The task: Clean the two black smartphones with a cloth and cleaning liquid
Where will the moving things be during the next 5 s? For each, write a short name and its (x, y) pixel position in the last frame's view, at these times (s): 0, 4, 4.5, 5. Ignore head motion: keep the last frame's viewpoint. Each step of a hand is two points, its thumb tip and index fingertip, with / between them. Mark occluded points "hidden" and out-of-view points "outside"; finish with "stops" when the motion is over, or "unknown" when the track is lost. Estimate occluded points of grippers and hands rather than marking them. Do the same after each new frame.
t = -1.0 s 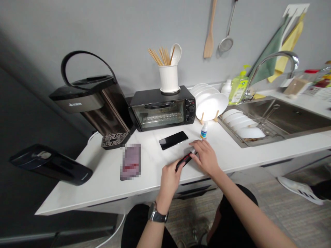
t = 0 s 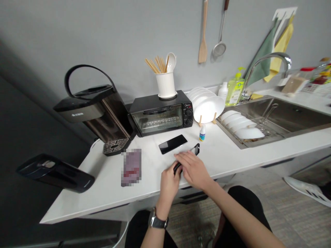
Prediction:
black smartphone with oval camera module: (187, 158) hidden (182, 163) (184, 166)
light gray cleaning cloth: (179, 158) (175, 160) (186, 160) (194, 161)
right hand: (182, 168)/(174, 157) (176, 163)/(169, 159) (194, 163)/(189, 159) (197, 167)/(194, 155)

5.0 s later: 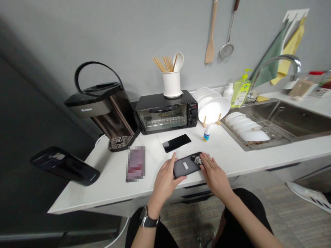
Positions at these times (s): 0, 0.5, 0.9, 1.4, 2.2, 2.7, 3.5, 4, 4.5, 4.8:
black smartphone with oval camera module: (188, 165) (187, 164) (193, 161) (195, 163) (194, 163) (188, 165) (191, 163) stops
light gray cleaning cloth: (198, 160) (193, 158) (180, 165) (177, 168) (177, 177) (191, 159) (196, 162) (179, 165) (185, 158) (186, 165)
left hand: (183, 177)/(177, 152) (181, 176)/(174, 152) (178, 176)/(172, 151) (177, 177)/(173, 151) (176, 177)/(174, 151) (182, 176)/(173, 150) (183, 177)/(174, 151) (177, 177)/(174, 153) (179, 176)/(174, 152) (180, 177)/(173, 152)
right hand: (201, 166)/(198, 154) (197, 161)/(191, 151) (181, 184)/(174, 169) (181, 173)/(180, 159) (180, 184)/(175, 168) (193, 161)/(189, 152) (191, 174)/(189, 158) (178, 180)/(174, 163) (181, 168)/(185, 152) (190, 175)/(186, 160)

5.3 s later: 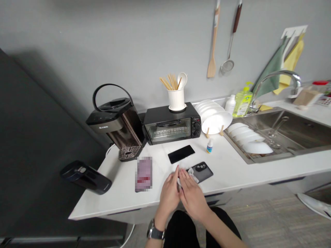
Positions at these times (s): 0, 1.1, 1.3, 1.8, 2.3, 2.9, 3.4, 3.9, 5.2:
light gray cleaning cloth: (188, 177) (188, 168) (188, 167) (188, 171) (188, 176) (186, 174) (190, 168) (199, 165) (187, 169)
left hand: (180, 188)/(179, 165) (186, 190)/(181, 164) (181, 189)/(180, 165) (187, 191)/(179, 163) (181, 189)/(178, 164) (179, 188)/(178, 164) (183, 186)/(180, 163) (186, 189)/(181, 164) (182, 186)/(181, 165)
right hand: (184, 188)/(181, 174) (201, 172)/(198, 163) (185, 181)/(181, 168) (203, 177)/(202, 164) (189, 195)/(180, 179) (186, 192)/(179, 176) (188, 182)/(186, 167) (195, 179)/(195, 163) (182, 183)/(181, 167)

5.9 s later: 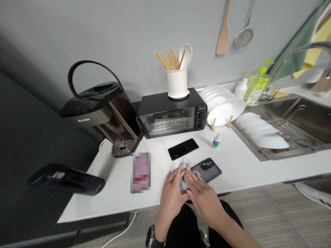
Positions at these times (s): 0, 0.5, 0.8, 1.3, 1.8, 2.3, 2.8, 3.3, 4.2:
light gray cleaning cloth: (185, 178) (196, 167) (210, 161) (199, 175) (196, 179) (190, 178) (185, 179) (186, 177) (201, 167)
left hand: (186, 190)/(181, 163) (186, 189)/(182, 163) (191, 191)/(183, 162) (190, 191)/(182, 162) (189, 191)/(182, 163) (189, 190)/(184, 163) (184, 189)/(183, 163) (185, 189)/(184, 163) (193, 192)/(185, 163)
right hand: (192, 190)/(184, 176) (193, 181)/(186, 167) (206, 180)/(199, 166) (200, 180)/(197, 164) (202, 186)/(194, 172) (196, 184)/(189, 170) (192, 190)/(186, 174) (189, 187)/(186, 170) (202, 182)/(207, 161)

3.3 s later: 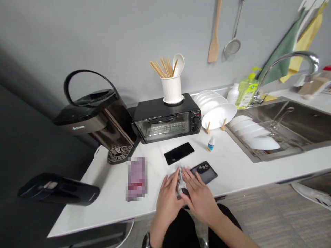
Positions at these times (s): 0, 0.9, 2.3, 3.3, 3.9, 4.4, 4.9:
light gray cleaning cloth: (182, 182) (197, 171) (187, 186) (195, 181) (198, 174) (189, 180) (188, 179)
left hand: (181, 194)/(179, 168) (189, 197)/(180, 167) (185, 196)/(178, 166) (188, 194)/(178, 165) (185, 193)/(179, 165) stops
right hand: (185, 192)/(182, 175) (198, 186)/(202, 165) (191, 203)/(188, 182) (194, 191)/(190, 173) (201, 180)/(194, 165) (200, 185)/(189, 171) (198, 187)/(188, 172)

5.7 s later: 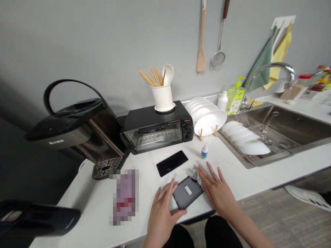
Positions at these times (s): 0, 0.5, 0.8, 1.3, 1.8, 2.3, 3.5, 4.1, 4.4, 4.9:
black smartphone with oval camera module: (191, 189) (179, 164) stops
black smartphone with barcode sticker on gray back: (172, 163) (174, 162) (171, 161) (181, 191) (193, 191) (192, 194) (193, 189) (195, 188) (192, 188) (192, 186)
light gray cleaning cloth: (198, 175) (193, 191) (190, 187) (194, 176) (207, 182) (201, 178) (185, 190) (182, 189) (200, 183) (198, 179)
left hand: (180, 210)/(174, 178) (173, 174)/(170, 158) (170, 169)/(169, 157) (175, 183)/(184, 188) (190, 208)/(185, 183) (184, 211)/(179, 183) (180, 207)/(178, 181) (181, 209)/(176, 178) (185, 209)/(177, 178) (184, 207)/(177, 178)
right hand: (203, 186)/(192, 173) (201, 197)/(190, 187) (199, 196)/(189, 187) (196, 171)/(189, 164) (207, 181)/(203, 176) (197, 188)/(194, 177) (184, 214)/(181, 189) (179, 221)/(177, 193) (197, 201)/(194, 181) (197, 195)/(195, 175)

